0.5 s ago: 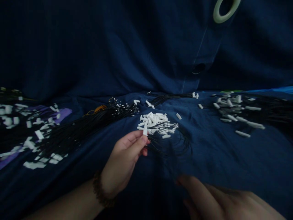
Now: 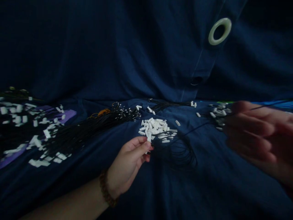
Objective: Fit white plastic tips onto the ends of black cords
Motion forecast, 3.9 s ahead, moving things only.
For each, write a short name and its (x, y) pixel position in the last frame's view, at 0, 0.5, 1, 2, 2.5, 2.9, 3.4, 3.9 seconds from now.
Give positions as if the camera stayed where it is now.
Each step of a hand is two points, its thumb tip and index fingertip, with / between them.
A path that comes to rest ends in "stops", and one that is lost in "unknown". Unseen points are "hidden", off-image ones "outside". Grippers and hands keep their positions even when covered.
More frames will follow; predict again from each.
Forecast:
black cord bundle with white tips: (175, 150) (177, 158) (175, 160) (174, 160) (175, 160) (175, 161) (176, 162) (179, 167)
left hand: (152, 143)/(152, 142) (158, 151)/(161, 151) (163, 159)/(168, 160) (163, 160)/(170, 162) (163, 160)/(168, 165) (163, 161)/(170, 165) (166, 162)/(171, 166) (171, 167)/(172, 168)

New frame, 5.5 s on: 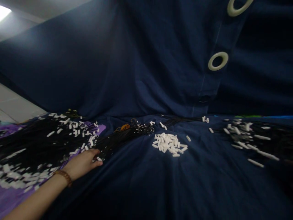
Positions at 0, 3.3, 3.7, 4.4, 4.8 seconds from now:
black cord bundle with white connector: hidden (172, 196) (168, 183) stops
white plastic tip: hidden hidden hidden (184, 143) (170, 163)
left hand: (103, 159)/(102, 155) (169, 168)/(170, 169) (165, 164)/(167, 163) (164, 163)/(166, 161) (166, 166)/(166, 163)

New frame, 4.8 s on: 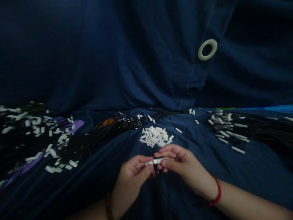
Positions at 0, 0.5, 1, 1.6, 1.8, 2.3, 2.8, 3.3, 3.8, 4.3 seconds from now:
black cord bundle with white connector: (158, 185) (156, 187) (157, 187) (156, 188) (156, 188) (159, 186) (159, 187) (158, 190) stops
right hand: (162, 162)/(159, 153) (161, 172)/(155, 163) (161, 168)/(166, 161) (160, 165)/(157, 161) (159, 165)/(155, 163) (161, 165)/(157, 163) (162, 167)/(157, 165) stops

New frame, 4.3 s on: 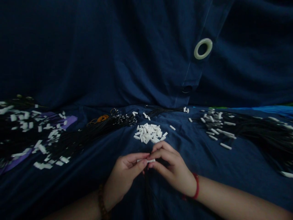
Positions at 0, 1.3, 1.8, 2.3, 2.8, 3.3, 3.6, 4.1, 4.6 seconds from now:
black cord bundle with white connector: (148, 185) (145, 184) (143, 185) (139, 187) (142, 182) (144, 183) (145, 183) (146, 184) (147, 186)
white plastic tip: (151, 161) (143, 157) (139, 154) (137, 153) (140, 158) (143, 159) (143, 159) (144, 160) (146, 162)
left hand: (148, 161)/(151, 155) (141, 158)/(144, 151) (138, 153)/(142, 149) (137, 152)/(140, 148) (139, 157)/(142, 154) (140, 158)/(144, 155) (141, 157)/(144, 154) (142, 159)/(145, 155) (144, 162)/(148, 157)

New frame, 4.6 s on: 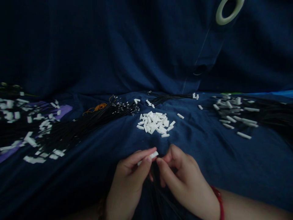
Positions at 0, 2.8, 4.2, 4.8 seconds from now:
black cord bundle with white connector: (156, 185) (153, 204) (151, 187) (153, 184)
white plastic tip: (154, 155) (149, 150) stops
left hand: (152, 156)/(155, 150) (150, 150)/(154, 145) (147, 146)/(152, 142) (147, 148)/(151, 143)

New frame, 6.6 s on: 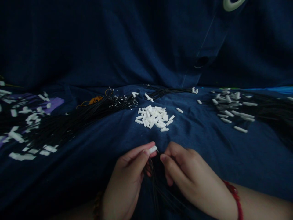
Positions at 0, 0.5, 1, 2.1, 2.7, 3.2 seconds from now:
black cord bundle with white connector: (155, 178) (155, 178) (156, 180) (154, 179) (157, 181) (162, 191)
white plastic tip: (153, 149) (153, 150) (156, 151) (156, 150) (158, 150) (159, 149)
left hand: (151, 148)/(154, 144) (150, 149)/(154, 144) (154, 151)/(157, 145) (153, 147)/(159, 143) (154, 148)/(161, 144) (157, 150)/(160, 142)
right hand: (163, 155)/(166, 167) (164, 156)/(167, 166) (161, 153)/(164, 161) (180, 179)/(169, 182) (165, 171)/(158, 185) (156, 168)/(158, 180)

